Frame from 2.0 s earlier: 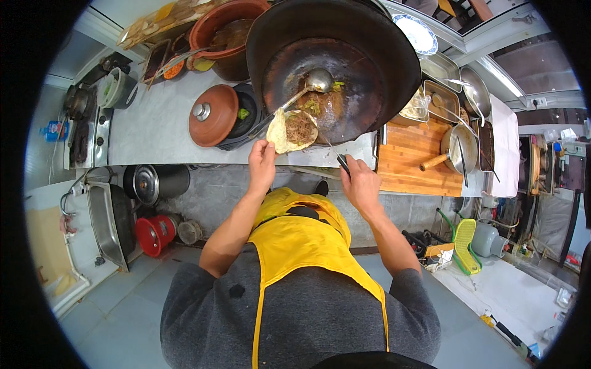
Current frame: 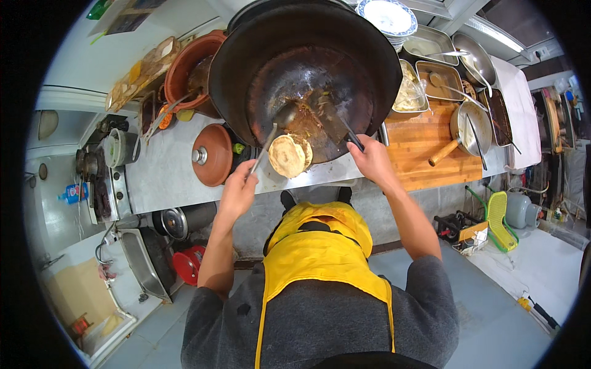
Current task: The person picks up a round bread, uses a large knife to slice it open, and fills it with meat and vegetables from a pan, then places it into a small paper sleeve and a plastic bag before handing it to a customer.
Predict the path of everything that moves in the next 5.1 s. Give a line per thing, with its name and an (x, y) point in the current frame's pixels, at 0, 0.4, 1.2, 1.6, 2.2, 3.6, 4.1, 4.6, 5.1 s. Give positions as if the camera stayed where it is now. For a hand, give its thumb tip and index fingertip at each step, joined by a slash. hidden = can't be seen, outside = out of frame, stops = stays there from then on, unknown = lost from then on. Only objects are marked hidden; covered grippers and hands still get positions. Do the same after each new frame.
cleaver with black handle: (340, 125) (345, 118) (345, 150) (332, 136) (339, 144) (327, 131) (330, 128) (345, 122) (341, 120)
metal ladle: (277, 125) (297, 116) (297, 112) (300, 104) (294, 104) (296, 99) (279, 125) (279, 119) (293, 114)
chopped meat and green pepper filling: (309, 114) (310, 115) (316, 111) (322, 112) (327, 118) hidden hidden hidden hidden
left hand: (254, 175)/(255, 161) (267, 170)/(268, 155) (274, 159)/(277, 144) (264, 166)/(267, 148) (305, 156)/(290, 143) (261, 152)/(266, 133) (242, 173)/(248, 160) (263, 155)/(266, 140) (264, 169)/(266, 154)
right hand: (351, 145)/(356, 146) (350, 140)/(353, 142) (360, 177)/(361, 186) (347, 162)/(350, 174) (355, 170)/(357, 180) (352, 152)/(358, 151) (349, 151)/(358, 151) (356, 145)/(362, 147) (349, 144)/(354, 146)

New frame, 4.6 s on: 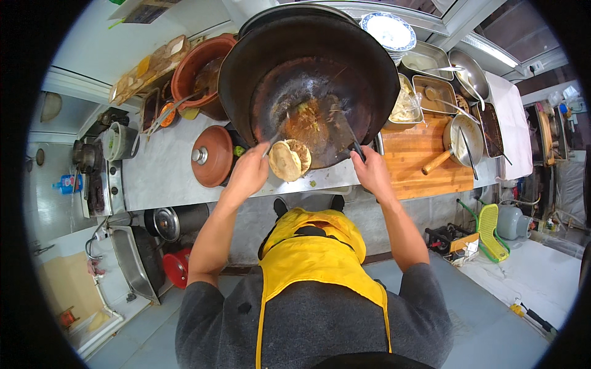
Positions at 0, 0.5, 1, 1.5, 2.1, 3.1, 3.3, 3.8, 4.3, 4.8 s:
cleaver with black handle: (344, 131) (339, 129) (323, 136) (337, 155) (333, 147) (330, 148) (349, 137) (341, 137) (341, 170) (332, 134)
metal ladle: (281, 125) (295, 120) (279, 109) (301, 110) (292, 97) (297, 112) (297, 112) (297, 112) (297, 113) (296, 98)
left hand: (263, 158)/(267, 143) (264, 172)/(266, 156) (259, 166)/(260, 151) (274, 155)/(277, 142) (264, 147)/(265, 131) (304, 167)/(297, 160) (301, 170)/(296, 160) (278, 160)/(282, 164) (260, 170)/(263, 154) (263, 151)/(266, 136)
right hand: (353, 153)/(358, 155) (346, 152)/(350, 155) (337, 158)/(344, 156) (353, 182)/(353, 190) (346, 174)/(347, 183) (351, 174)/(355, 175) (360, 169)/(363, 168) (351, 168)/(352, 163) (366, 193)/(366, 202) (347, 159)/(346, 161)

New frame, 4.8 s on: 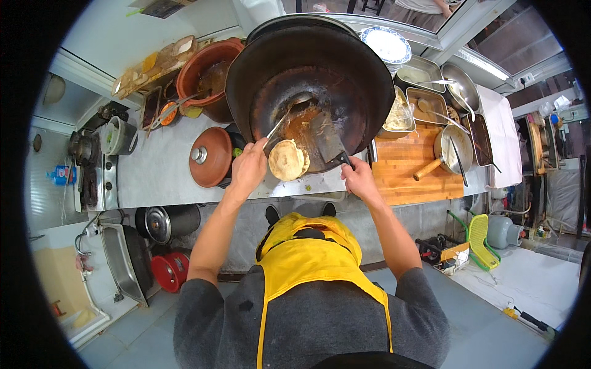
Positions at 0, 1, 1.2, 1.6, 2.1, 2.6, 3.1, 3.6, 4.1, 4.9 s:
cleaver with black handle: (329, 140) (336, 130) stops
metal ladle: (295, 104) (321, 122) (320, 137) (311, 111) (300, 126) (298, 130) (310, 112) (297, 121) (293, 136) (301, 133)
left hand: (261, 153)/(265, 139) (280, 165)/(276, 157) (270, 168)/(273, 171) (264, 166)/(267, 166) (293, 164)/(280, 154) (266, 168)/(262, 166) (277, 167)/(270, 162) (273, 168)/(267, 165) (271, 168)/(264, 165) (191, 80)/(178, 66)
right hand: (342, 165)/(341, 167) (346, 170)/(344, 154) (355, 184)/(350, 169) (336, 159)/(337, 152) (319, 175)/(313, 172) (336, 192)/(332, 180) (332, 163)/(332, 158) (321, 174)/(320, 162) (329, 202)/(328, 186) (345, 174)/(353, 156)

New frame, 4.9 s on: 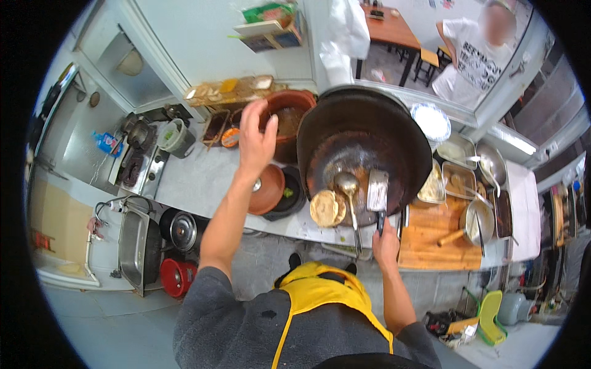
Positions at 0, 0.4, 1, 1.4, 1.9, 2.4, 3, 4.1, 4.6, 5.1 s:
round flatbread bun: (327, 208) (327, 208) (327, 208) (327, 208) (327, 208) (327, 208) (327, 208) (327, 208) (327, 205) (344, 203)
white paper sleeve: hidden hidden (260, 32) outside (331, 175) (310, 242) (316, 246) (311, 236) (309, 229) (323, 218)
left hand: (273, 118)/(265, 102) (256, 44)/(251, 25) (252, 41)/(252, 39) (204, 10)/(201, 10) (303, 198)/(304, 189) (303, 216)/(311, 224) (314, 234)/(317, 241) (315, 217)/(321, 212) (306, 204)/(313, 206) (307, 196)/(319, 198)
right hand: (377, 233)/(387, 219) (376, 234)/(386, 220) (379, 238)/(389, 228) (386, 238)/(393, 228) (343, 190)/(339, 182) (325, 244)/(318, 246) (334, 241)/(341, 245) (331, 223)/(340, 220) (326, 212)/(330, 205) (345, 216)/(351, 202)

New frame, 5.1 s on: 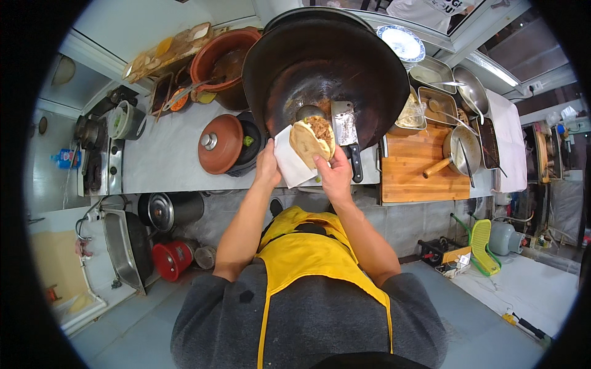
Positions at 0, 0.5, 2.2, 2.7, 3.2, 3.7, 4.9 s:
round flatbread bun: (312, 140) (316, 140) (324, 137) stops
white paper sleeve: (293, 161) (301, 152) (310, 142) stops
clear plastic bag: hidden hidden hidden outside outside outside (329, 149)
left hand: (271, 140)/(285, 138) (280, 129)/(296, 127) (281, 65)/(272, 76) (279, 3)/outside outside outside (307, 169)/(311, 170)
right hand: (315, 155)/(320, 138) (315, 162)/(322, 148) (327, 172)/(325, 184) (344, 178)/(341, 193) (355, 193)/(351, 201) (350, 187)/(347, 194) (370, 165)/(366, 164)

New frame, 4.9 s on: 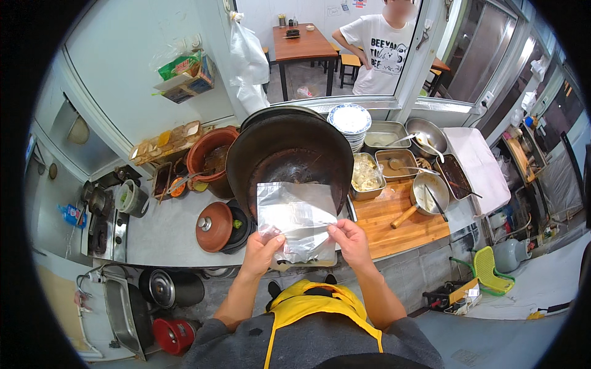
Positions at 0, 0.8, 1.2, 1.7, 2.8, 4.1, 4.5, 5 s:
clear plastic bag: (295, 220) (284, 241) (282, 243) (285, 226) (293, 231) (275, 226) (296, 225) (273, 233)
left hand: (280, 237)/(283, 238) (276, 238)/(283, 243) (268, 244)/(276, 244) (274, 238)/(281, 225) (264, 219)/(270, 231) (285, 227)/(294, 221) (262, 232)/(266, 222) (236, 228)/(237, 225)
right hand: (332, 227)/(329, 226) (490, 298)/(463, 290) (494, 288)/(463, 305) (326, 227)/(313, 223) (316, 217)/(318, 227) (304, 236)/(302, 221) (333, 212)/(329, 208) (331, 224)/(332, 215)

